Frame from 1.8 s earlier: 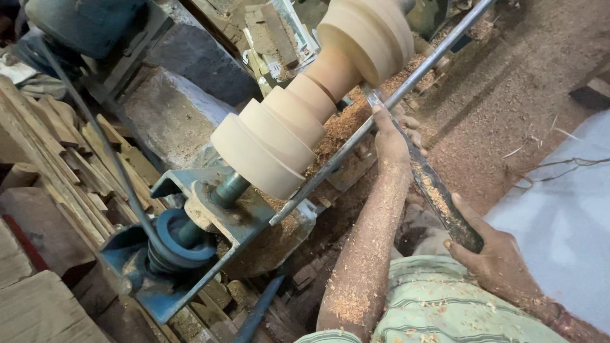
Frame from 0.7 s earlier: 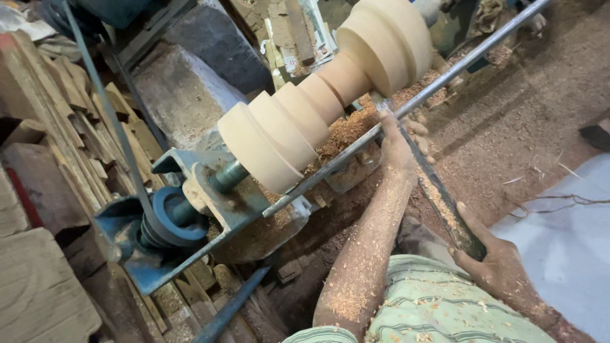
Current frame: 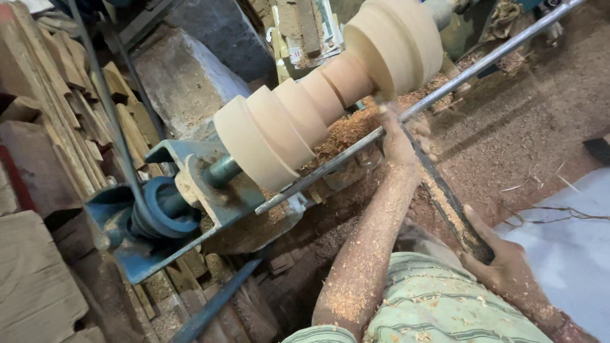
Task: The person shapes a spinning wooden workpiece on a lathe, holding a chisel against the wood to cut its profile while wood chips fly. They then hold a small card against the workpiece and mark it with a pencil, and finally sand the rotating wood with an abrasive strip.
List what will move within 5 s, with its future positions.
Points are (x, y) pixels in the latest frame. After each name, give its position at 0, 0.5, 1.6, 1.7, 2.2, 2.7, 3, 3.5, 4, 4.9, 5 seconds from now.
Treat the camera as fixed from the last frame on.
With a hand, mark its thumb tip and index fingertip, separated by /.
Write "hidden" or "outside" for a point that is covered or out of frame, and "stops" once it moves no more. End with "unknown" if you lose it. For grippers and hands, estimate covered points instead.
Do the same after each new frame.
long dark metal turning chisel: (435, 182) (442, 178) (458, 170) (450, 166) (442, 179) (433, 180) (428, 182) (434, 174) (431, 179) (417, 185) (416, 183)
left hand: (379, 109)/(421, 122) (380, 106)/(426, 124) (376, 114)/(399, 104) (373, 115)/(398, 103) (376, 112)/(403, 108) (375, 109)/(422, 129) (376, 108)/(418, 122) (367, 115)/(405, 119) (370, 112)/(413, 124) (369, 111)/(410, 123) (366, 115)/(405, 126)
right hand: (457, 255)/(469, 207) (472, 251)/(483, 204) (515, 237)/(508, 186) (505, 231)/(496, 177) (481, 254)/(481, 202) (462, 256)/(473, 205) (450, 259)/(464, 209) (475, 241)/(478, 186) (465, 251)/(472, 200) (442, 257)/(453, 210) (446, 257)/(453, 211)

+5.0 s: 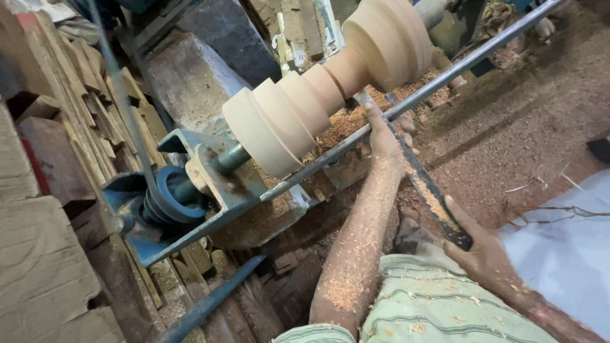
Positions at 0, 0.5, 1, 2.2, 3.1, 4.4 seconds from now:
long dark metal turning chisel: (415, 172) (427, 160) (425, 163) (422, 173) (417, 178) (437, 154)
left hand: (366, 106)/(403, 117) (357, 110)/(398, 116) (361, 112)/(399, 115) (370, 104)/(405, 114) (374, 95)/(409, 115) (355, 106)/(391, 109)
right hand: (445, 244)/(451, 200) (480, 225)/(473, 176) (473, 230)/(467, 182) (444, 243)/(457, 197) (424, 249)/(446, 196) (502, 215)/(486, 167)

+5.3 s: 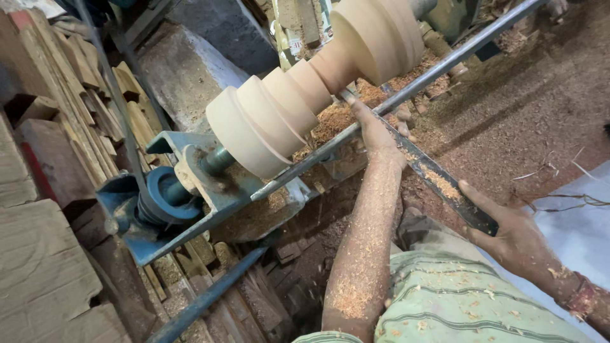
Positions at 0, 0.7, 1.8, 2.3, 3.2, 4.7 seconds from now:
long dark metal turning chisel: (417, 162) (410, 170) (418, 162) (422, 155) (409, 169) (405, 170)
left hand: (346, 100)/(394, 105) (350, 95)/(399, 109) (346, 100)/(389, 102) (342, 104)/(372, 114) (348, 96)/(394, 106) (340, 102)/(388, 113)
right hand: (464, 233)/(463, 181) (441, 246)/(452, 198) (466, 233)/(466, 185) (483, 219)/(474, 172) (444, 248)/(450, 197) (442, 243)/(448, 195)

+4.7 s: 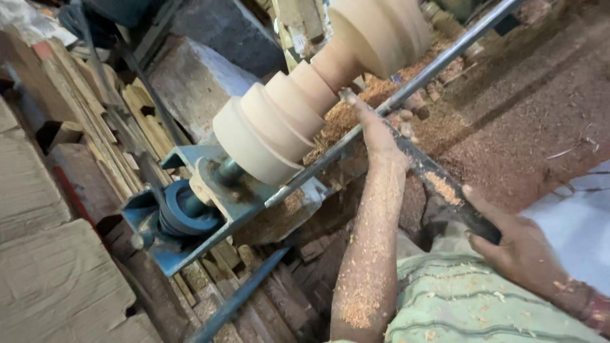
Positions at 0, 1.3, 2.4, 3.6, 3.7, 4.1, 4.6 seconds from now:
long dark metal turning chisel: (420, 165) (431, 150) (424, 167) (433, 164) (436, 162) (445, 152) (437, 162)
left hand: (346, 101)/(398, 107) (339, 101)/(390, 96) (362, 101)/(411, 108) (369, 96)/(411, 99) (368, 98)/(410, 98) (368, 98)/(405, 98) (376, 95)/(415, 103)
right hand: (466, 239)/(470, 187) (502, 216)/(485, 165) (457, 240)/(469, 194) (476, 244)/(483, 196) (478, 235)/(482, 178) (502, 221)/(497, 169) (473, 239)/(483, 187)

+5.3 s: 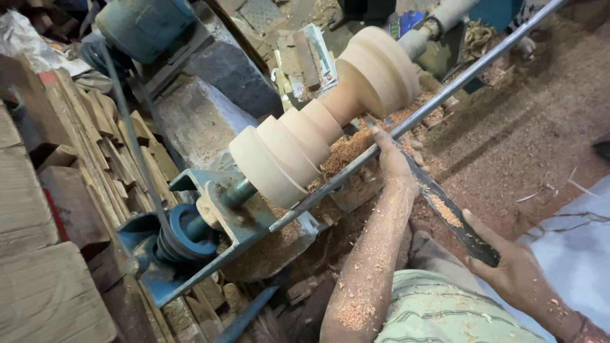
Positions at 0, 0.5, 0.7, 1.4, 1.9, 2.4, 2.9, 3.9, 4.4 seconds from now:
long dark metal turning chisel: (430, 191) (440, 174) (436, 180) (419, 195) (427, 196) (434, 187) (438, 175) (501, 209) (492, 201)
left hand: (371, 132)/(408, 141) (368, 133)/(408, 136) (368, 130)/(411, 139) (374, 130)/(407, 148) (374, 128)/(405, 145) (371, 132)/(411, 139) (367, 132)/(411, 136) (342, 282)/(349, 288) (317, 300)/(327, 314)
right hand: (467, 260)/(468, 208) (502, 237)/(487, 190) (484, 242)/(479, 191) unknown

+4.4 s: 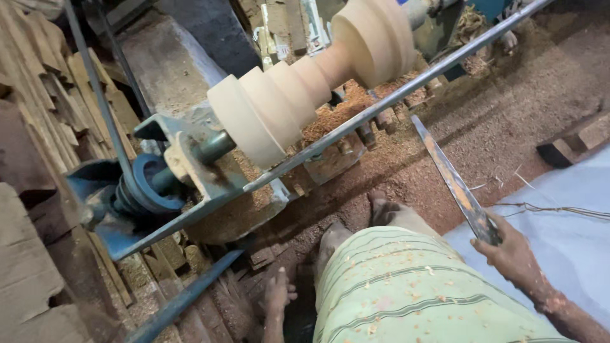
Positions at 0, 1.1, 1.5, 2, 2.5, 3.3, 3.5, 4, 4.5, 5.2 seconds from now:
long dark metal turning chisel: (456, 183) (400, 100) (404, 106) stops
wide flat chisel with blue neck: hidden hidden hidden (360, 131) (419, 202) (371, 148) (372, 148) (370, 148) (374, 146) (367, 150)
left hand: (282, 265)/(289, 278) (312, 268)/(320, 283) (308, 255)/(314, 262) (308, 273)/(318, 284) (355, 221)/(352, 219) (356, 125)/(368, 133) (356, 125)/(368, 134) (357, 123)/(369, 133) (361, 121)/(372, 131) (356, 127)/(366, 134)
right hand: (471, 242)/(482, 214) (405, 126)/(411, 103) (373, 150)/(374, 140) (345, 141)/(342, 131) (449, 240)/(442, 205) (395, 210)/(393, 158) (395, 210)/(392, 161) (390, 212)/(390, 164) (393, 209)/(393, 162) (383, 214)/(387, 165)

